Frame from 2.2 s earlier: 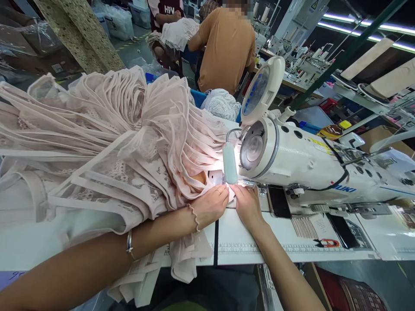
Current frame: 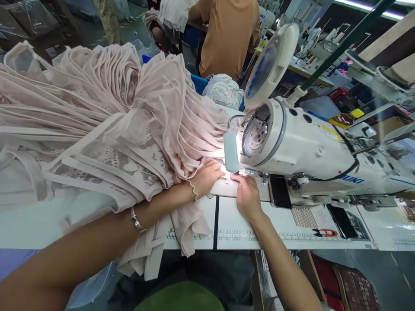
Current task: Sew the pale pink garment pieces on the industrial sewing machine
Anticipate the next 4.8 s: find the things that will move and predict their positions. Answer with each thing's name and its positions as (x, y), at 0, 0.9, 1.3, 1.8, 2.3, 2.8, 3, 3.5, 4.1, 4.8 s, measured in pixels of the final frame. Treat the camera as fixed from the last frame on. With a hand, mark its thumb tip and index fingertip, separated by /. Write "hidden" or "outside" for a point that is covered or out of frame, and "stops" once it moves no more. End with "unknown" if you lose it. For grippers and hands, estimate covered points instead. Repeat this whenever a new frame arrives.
left hand: (223, 174)/(224, 176) (221, 181)/(221, 185) (222, 182)/(226, 180) (223, 183)/(221, 185) (225, 179)/(219, 185) (224, 179)/(219, 185) (222, 179)/(220, 183) (217, 181)/(223, 180) (220, 174)/(219, 176) (219, 174)/(218, 181)
right hand: (242, 184)/(230, 176) (234, 181)/(229, 187) (234, 181)/(231, 185) (232, 182)/(229, 187) (234, 184)/(229, 184) (237, 190)/(225, 185) (238, 186)/(226, 185) (239, 186)/(225, 184) (238, 186)/(226, 180) (240, 184)/(228, 173)

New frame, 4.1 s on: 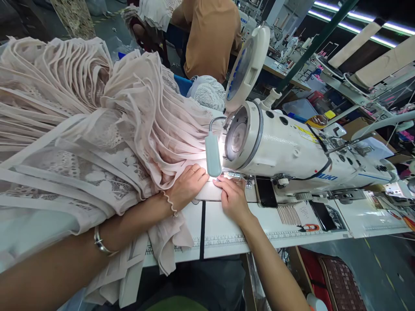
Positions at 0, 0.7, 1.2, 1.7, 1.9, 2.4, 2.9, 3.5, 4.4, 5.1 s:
pale pink lace garment piece: (176, 170) (180, 172) (182, 159) (187, 157) (184, 158) hidden hidden hidden hidden hidden
pale pink lace garment piece: hidden hidden hidden hidden hidden (172, 179) (173, 178) (175, 175) (178, 183) (180, 188)
left hand: (205, 178)/(205, 180) (205, 179)/(204, 185) (199, 171)/(201, 172) unknown
right hand: (225, 189)/(213, 183) (227, 187)/(215, 176) (226, 178)/(217, 177) (231, 185)/(217, 174) (229, 184)/(215, 175) (227, 185)/(215, 174) (226, 184)/(214, 175) (223, 178)/(220, 178) (234, 188)/(228, 185) (220, 185)/(220, 187)

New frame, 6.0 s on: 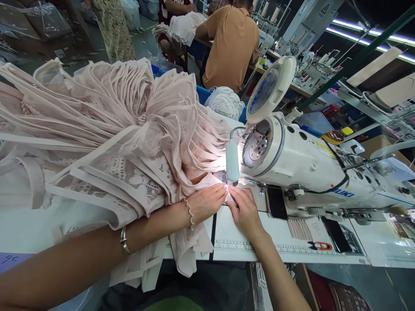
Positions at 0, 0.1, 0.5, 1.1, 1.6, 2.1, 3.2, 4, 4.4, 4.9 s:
pale pink lace garment piece: (195, 186) (195, 186) (196, 186) (194, 184) (194, 182) (193, 182) (193, 176) (194, 175) (190, 174) (190, 173)
left hand: (222, 197)/(227, 193) (222, 195)/(226, 193) (226, 198)/(229, 193) (226, 196)/(230, 189) (226, 193)/(227, 189) (224, 190)/(225, 189) (219, 189)/(221, 192) (222, 188)/(218, 193) (216, 190)/(221, 190) (216, 187)/(222, 186)
right hand: (229, 200)/(226, 188) (228, 199)/(226, 188) (234, 192)/(226, 183) (238, 192)/(226, 181) (238, 190)/(226, 181) (239, 190)/(227, 181) (229, 193)/(226, 195) (235, 198)/(225, 193) stops

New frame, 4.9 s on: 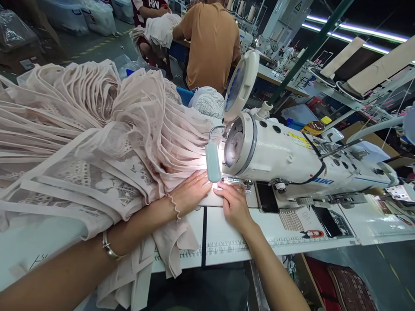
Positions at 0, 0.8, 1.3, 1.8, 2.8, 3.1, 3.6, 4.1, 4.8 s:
pale pink lace garment piece: (176, 179) (181, 174) (183, 170) (187, 160) (185, 161) (186, 161) hidden hidden hidden
pale pink lace garment piece: hidden hidden hidden hidden hidden hidden (183, 161) (182, 181) (182, 184)
left hand: (205, 189)/(211, 188) (208, 186)/(207, 185) (209, 183)/(207, 184) (212, 183)/(213, 176) (203, 177)/(206, 179) (203, 176)/(206, 178) (199, 170)/(204, 159) (198, 185)/(201, 191) (195, 203)/(211, 200)
right hand: (227, 196)/(213, 191) (229, 194)/(214, 182) (227, 185)/(219, 183) (230, 189)/(218, 186) (228, 193)/(216, 180) (227, 192)/(215, 179) (225, 189)/(215, 181) (214, 194)/(213, 191) (221, 196)/(222, 193)

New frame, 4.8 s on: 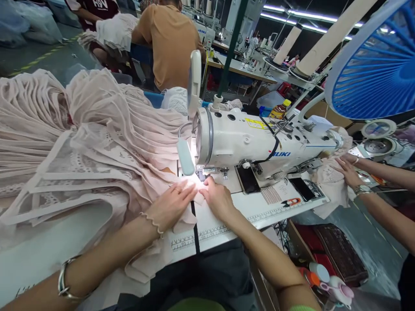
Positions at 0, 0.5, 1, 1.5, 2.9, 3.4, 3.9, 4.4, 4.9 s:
pale pink lace garment piece: (165, 186) (159, 181) (163, 175) (159, 177) (171, 192) (171, 191) stops
left hand: (181, 199)/(197, 195) (183, 190)/(190, 188) (173, 184)/(190, 182) (186, 186)/(196, 185) (196, 200)/(203, 190) (197, 198)/(203, 187) (194, 190)/(195, 192) (200, 194)/(205, 184) (198, 193)/(204, 184)
right hand: (206, 188)/(207, 186) (224, 171)/(222, 170) unknown

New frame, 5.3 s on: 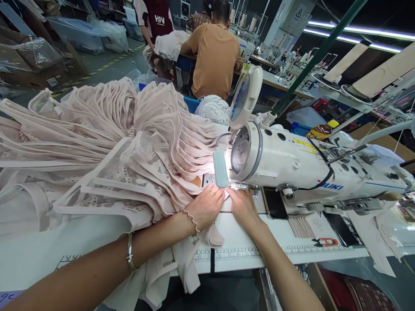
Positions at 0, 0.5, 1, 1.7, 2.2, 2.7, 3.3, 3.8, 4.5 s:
pale pink lace garment piece: (191, 191) (190, 190) (188, 186) (190, 185) (190, 185) (191, 182) (189, 188) (189, 188) (190, 185)
left hand: (219, 200)/(225, 194) (218, 200)/(224, 193) (216, 191)/(217, 192) (216, 196)/(218, 197) (216, 196)/(216, 199) unknown
right hand: (236, 196)/(223, 189) (234, 195)/(222, 187) (236, 198)/(221, 191) (225, 199)/(223, 201) (228, 195)/(225, 201) (230, 195)/(225, 197) (225, 198)/(223, 202) (229, 199)/(222, 200) (234, 200)/(221, 201)

